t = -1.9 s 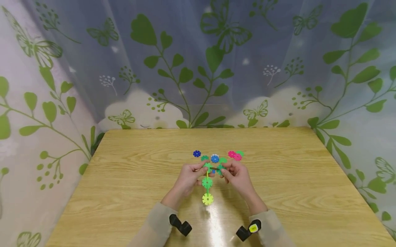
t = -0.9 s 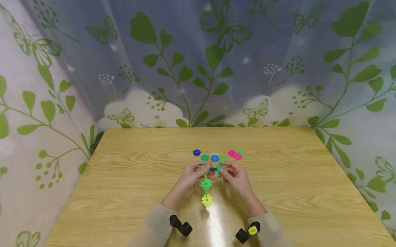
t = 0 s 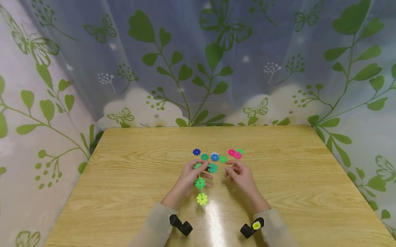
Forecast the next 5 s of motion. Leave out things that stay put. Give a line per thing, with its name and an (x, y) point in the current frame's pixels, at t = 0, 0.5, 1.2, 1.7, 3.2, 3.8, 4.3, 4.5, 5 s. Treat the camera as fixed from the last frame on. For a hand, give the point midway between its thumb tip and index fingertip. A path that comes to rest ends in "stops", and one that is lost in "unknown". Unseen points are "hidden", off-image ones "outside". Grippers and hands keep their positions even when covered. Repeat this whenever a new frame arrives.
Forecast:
pink snowflake disc: (238, 155) (238, 155) (237, 155) (235, 157) (221, 167) (222, 168) (222, 166) stops
right hand: (224, 163) (234, 156) (235, 152) (234, 154) (221, 165) (221, 166) (220, 163) (220, 162) (227, 160)

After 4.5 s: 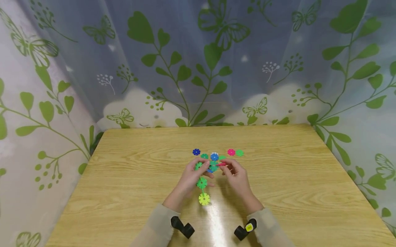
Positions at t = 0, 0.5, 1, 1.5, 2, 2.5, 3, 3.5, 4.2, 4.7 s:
light green snowflake disc: (239, 153) (239, 153) (239, 153) (239, 152) (239, 153) (239, 155) (241, 155) (236, 157) (226, 159) (223, 160)
right hand: (220, 162) (226, 160) (234, 154) (237, 150) (236, 151) (237, 153) (238, 153) (234, 155) (225, 155) (223, 157)

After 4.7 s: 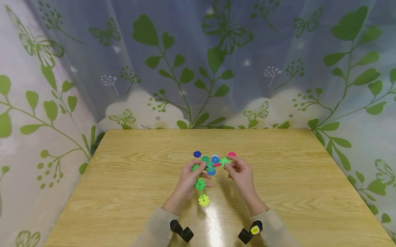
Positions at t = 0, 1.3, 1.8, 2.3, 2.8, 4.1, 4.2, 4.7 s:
green and yellow snowflake block assembly: (200, 184) (200, 186) (203, 188) (206, 194) (205, 198) (202, 195) stops
teal snowflake disc: (210, 165) (208, 168) (210, 168) (209, 178) (206, 182) (201, 180) stops
pink snowflake disc: (217, 165) (215, 167) (213, 169) (212, 172) (210, 176) (204, 173) (203, 172) (201, 171)
light green snowflake disc: (225, 162) (221, 163) (224, 162) (218, 165) (214, 168) (207, 165) (206, 165) (203, 163)
right hand: (224, 159) (220, 161) (222, 158) (217, 162) (213, 164) (218, 164) (215, 165) (211, 168)

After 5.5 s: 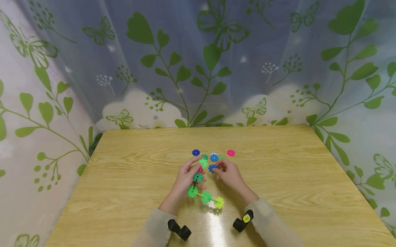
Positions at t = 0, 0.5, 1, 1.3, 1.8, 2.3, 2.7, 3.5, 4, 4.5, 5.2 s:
blue snowflake disc: (212, 168) (211, 166) (213, 166) (213, 166) (213, 168) (213, 167) (212, 167) (206, 166) (205, 166) stops
right hand: (213, 166) (212, 165) (211, 165) (211, 165) (212, 167) (211, 166) (210, 166) (214, 168) (220, 160) (219, 157) (223, 159)

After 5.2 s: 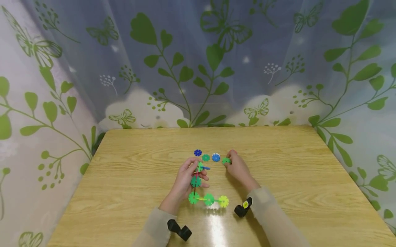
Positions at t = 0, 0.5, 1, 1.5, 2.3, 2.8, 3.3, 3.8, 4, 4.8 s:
light green snowflake disc: (200, 167) (200, 166) (200, 166) (201, 166) (198, 166) (197, 166) (196, 165) (193, 166) stops
light green snowflake disc: (226, 161) (225, 164) (217, 165) (215, 165) (212, 167) (211, 167) (210, 167) (208, 166) stops
right hand: (224, 159) (224, 160) (216, 160) (214, 161) (212, 164) (211, 165) (213, 162) (216, 161) (217, 160) (217, 152)

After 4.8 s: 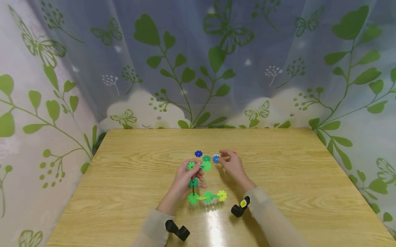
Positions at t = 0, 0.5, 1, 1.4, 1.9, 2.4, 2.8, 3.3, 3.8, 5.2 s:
blue snowflake disc: (216, 158) (216, 159) (216, 159) (216, 159) (218, 160) (218, 164) (217, 165) stops
right hand: (218, 153) (215, 156) (214, 158) (215, 157) (218, 156) (219, 161) (218, 163) (217, 165) stops

